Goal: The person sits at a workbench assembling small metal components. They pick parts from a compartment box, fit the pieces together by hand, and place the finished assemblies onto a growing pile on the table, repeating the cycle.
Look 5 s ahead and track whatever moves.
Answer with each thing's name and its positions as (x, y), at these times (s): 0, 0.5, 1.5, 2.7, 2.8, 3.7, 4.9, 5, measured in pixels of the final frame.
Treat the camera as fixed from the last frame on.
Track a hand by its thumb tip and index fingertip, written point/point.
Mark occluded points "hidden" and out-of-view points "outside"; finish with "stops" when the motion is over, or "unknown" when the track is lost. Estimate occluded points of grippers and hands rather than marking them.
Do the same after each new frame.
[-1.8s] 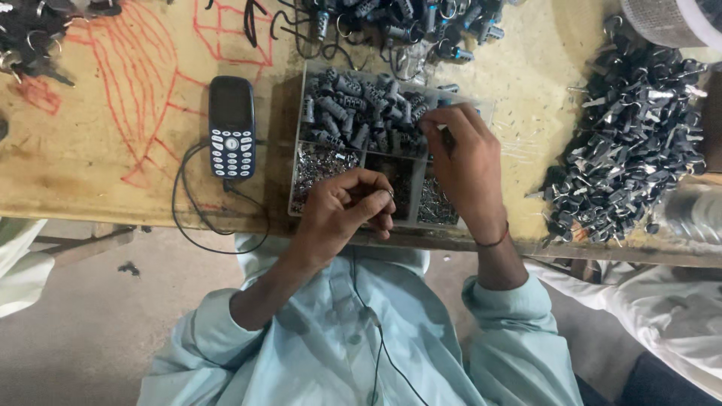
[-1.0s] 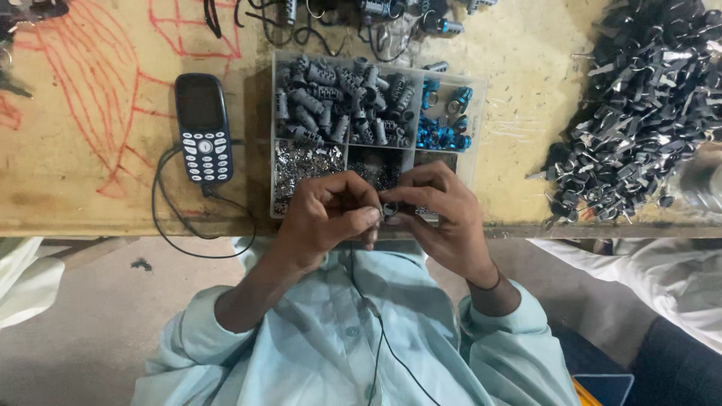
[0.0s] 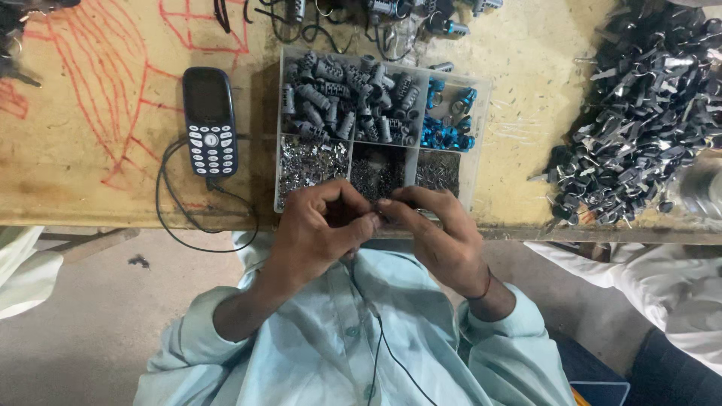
blue lock cap: hidden hidden hidden (382, 195) (380, 197) (379, 195) (412, 231) (411, 230)
black-headed keys on a ring: hidden hidden hidden hidden hidden (491, 158) (449, 235) (452, 235)
left hand: (374, 222)/(366, 221) (381, 223)/(383, 208) (386, 242)/(402, 206) (388, 208)/(395, 186) (390, 210)/(396, 188) (401, 209)/(404, 189) (406, 233)/(433, 208) (407, 234)/(432, 208)
right hand: (410, 220)/(391, 203) (428, 196)/(423, 173) (410, 220)/(408, 194) (672, 105)/(669, 104) (711, 109)/(698, 117) (521, 166)/(532, 144) (461, 242)/(477, 217) (463, 241)/(481, 214)

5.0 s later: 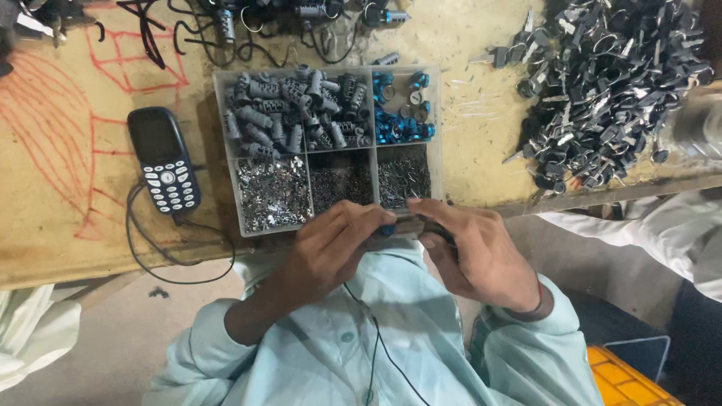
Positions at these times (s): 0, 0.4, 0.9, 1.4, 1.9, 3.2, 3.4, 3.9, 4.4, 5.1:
grey lock cylinder: hidden hidden (382, 283) (557, 178) (495, 96) stops
blue lock cap: (387, 229) (392, 253) (399, 284) (577, 189) (489, 104) stops
black-headed keys on a ring: (426, 228) (415, 236) (439, 242) (568, 218) (479, 124) stops
left hand: (368, 239)/(383, 211) (381, 250)/(394, 233) (392, 293)/(388, 271) (320, 233)/(312, 203) (289, 210)/(281, 205) (345, 218)/(345, 208) (345, 223)/(348, 211) (346, 235)/(353, 223) (346, 242)/(346, 233) (346, 242)/(343, 224)
right hand: (425, 238)/(432, 209) (424, 251)/(418, 214) (431, 288)/(397, 251) (556, 175)/(588, 131) (364, 205)/(356, 188) (362, 217)/(358, 216) (362, 220)/(360, 220) (363, 231)/(366, 224) (363, 236)/(362, 215) (367, 232)/(370, 210)

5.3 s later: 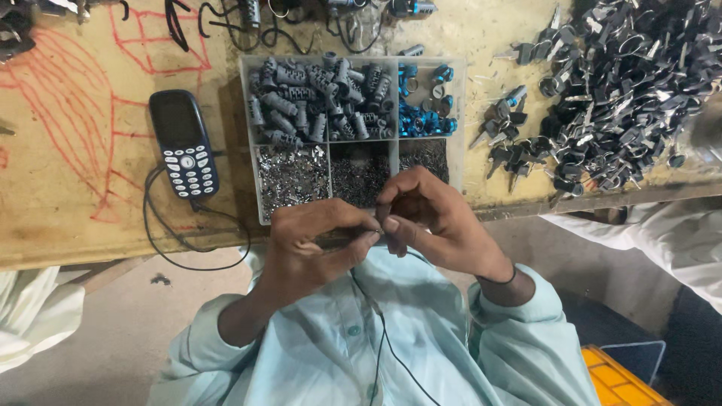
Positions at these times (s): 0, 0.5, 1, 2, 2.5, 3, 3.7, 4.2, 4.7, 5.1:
grey lock cylinder: hidden hidden hidden hidden hidden hidden hidden hidden (379, 121) (384, 206)
left hand: (370, 236)/(368, 224) (367, 232)/(370, 219) (369, 237)/(372, 222) (378, 211)/(378, 201) (381, 206)/(391, 199) (387, 217)/(393, 208) (389, 218)/(396, 209) (379, 242)/(383, 234) (363, 219)/(368, 217) (368, 225)/(372, 221)
right hand: (390, 223)/(390, 200) (382, 225)/(392, 200) (382, 229)/(381, 206) (444, 176)/(437, 165) (401, 206)/(412, 197) (406, 214)/(414, 204) (410, 215)/(418, 208) (399, 239)/(400, 225) (378, 143)/(386, 123) (386, 213)/(386, 187)

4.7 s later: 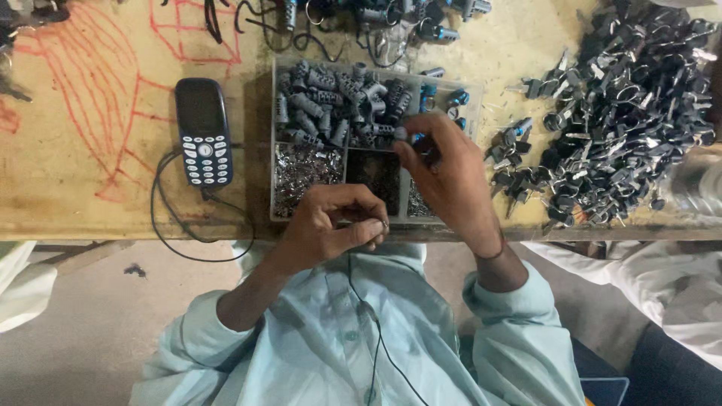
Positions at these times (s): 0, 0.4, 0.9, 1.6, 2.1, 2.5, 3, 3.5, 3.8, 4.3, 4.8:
grey lock cylinder: (400, 133) (398, 215) (389, 223) (389, 218) (395, 214) (384, 210) (400, 211) hidden hidden hidden hidden
blue lock cap: hidden hidden hidden hidden hidden hidden (409, 213) (409, 227) (409, 212) (430, 232) hidden
black-headed keys on a ring: (513, 183) (513, 183) (513, 183) (513, 183) (513, 183) (513, 183) (513, 183) (513, 183) (517, 178) (449, 235) (451, 228)
left hand: (376, 225)/(381, 223) (382, 231)/(385, 227) (380, 233)/(374, 229) (381, 224)/(377, 218) (385, 230)/(382, 214) (379, 217)/(384, 203) (388, 229)/(397, 217) (399, 235)/(410, 214) (404, 219)/(409, 199) (413, 236)/(434, 215) (435, 252)/(431, 200)
right hand: (397, 154)/(407, 136) (398, 222)/(403, 196) (399, 221)/(396, 208) (410, 229)/(400, 212) (398, 232)/(404, 215) (436, 113)/(439, 101) (419, 217)/(416, 204) (456, 211)/(454, 190) (519, 171)/(524, 156) (463, 242)/(467, 214) (480, 240)/(490, 182)

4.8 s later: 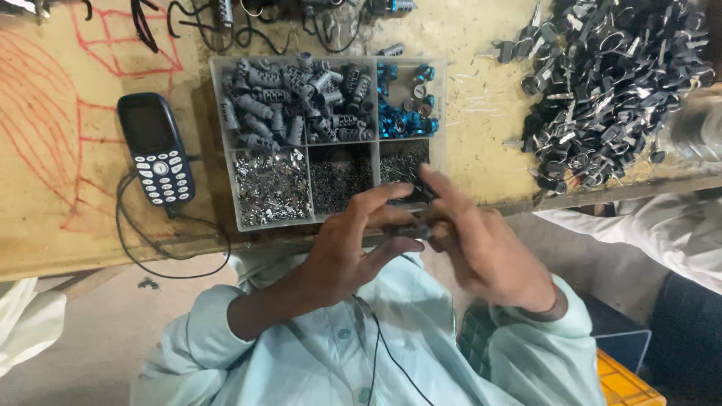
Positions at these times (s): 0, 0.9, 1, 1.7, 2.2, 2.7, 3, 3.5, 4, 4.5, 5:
black-headed keys on a ring: (429, 214) (473, 144) stops
left hand: (407, 245)/(395, 191) (284, 204)/(269, 199) (282, 203)/(268, 198) (343, 213)/(341, 202) (356, 224)/(361, 210) (357, 225)/(356, 211) (353, 222)/(357, 213) (364, 222)/(363, 212) (368, 221)/(366, 213) (373, 214)/(376, 205) (369, 225)/(374, 214)
right hand: (453, 227)/(451, 166) (350, 194)/(348, 182) (353, 193)/(352, 181) (371, 219)/(368, 223) (376, 218)/(368, 220) (371, 220)/(380, 200) (400, 194)/(406, 183) (425, 174)/(427, 164) (415, 180)/(418, 173) (392, 225)/(397, 212) (389, 232)/(392, 220)

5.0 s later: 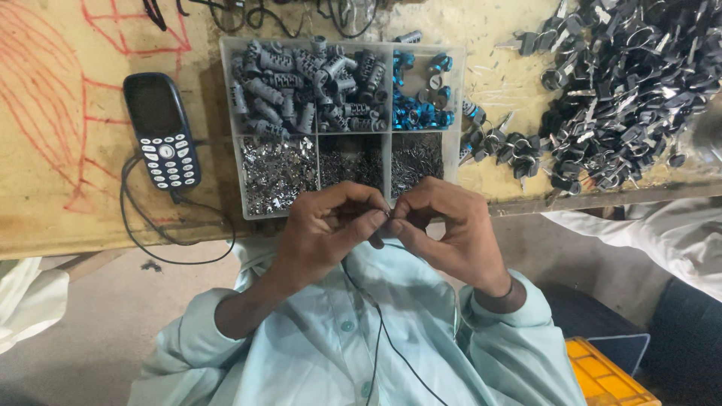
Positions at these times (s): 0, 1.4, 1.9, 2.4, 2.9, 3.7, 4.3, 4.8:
grey lock cylinder: hidden (369, 188) (377, 197) (375, 203) (372, 209) (368, 212) (375, 200) (383, 196)
blue lock cap: hidden hidden hidden hidden hidden hidden (424, 148) (402, 199)
left hand: (379, 219)/(384, 209) (354, 206)/(356, 205) (360, 209)/(357, 207) (359, 211)/(353, 212) (359, 219)/(351, 220) (365, 223)/(367, 207) (373, 209)/(379, 200) (368, 220)/(380, 202)
right hand: (398, 227)/(403, 216) (377, 191)/(367, 170) (390, 192)/(373, 173) (386, 197)/(379, 188) (383, 202)/(375, 195) (437, 79)/(440, 68) (433, 160)/(424, 145) (416, 207)/(405, 189)

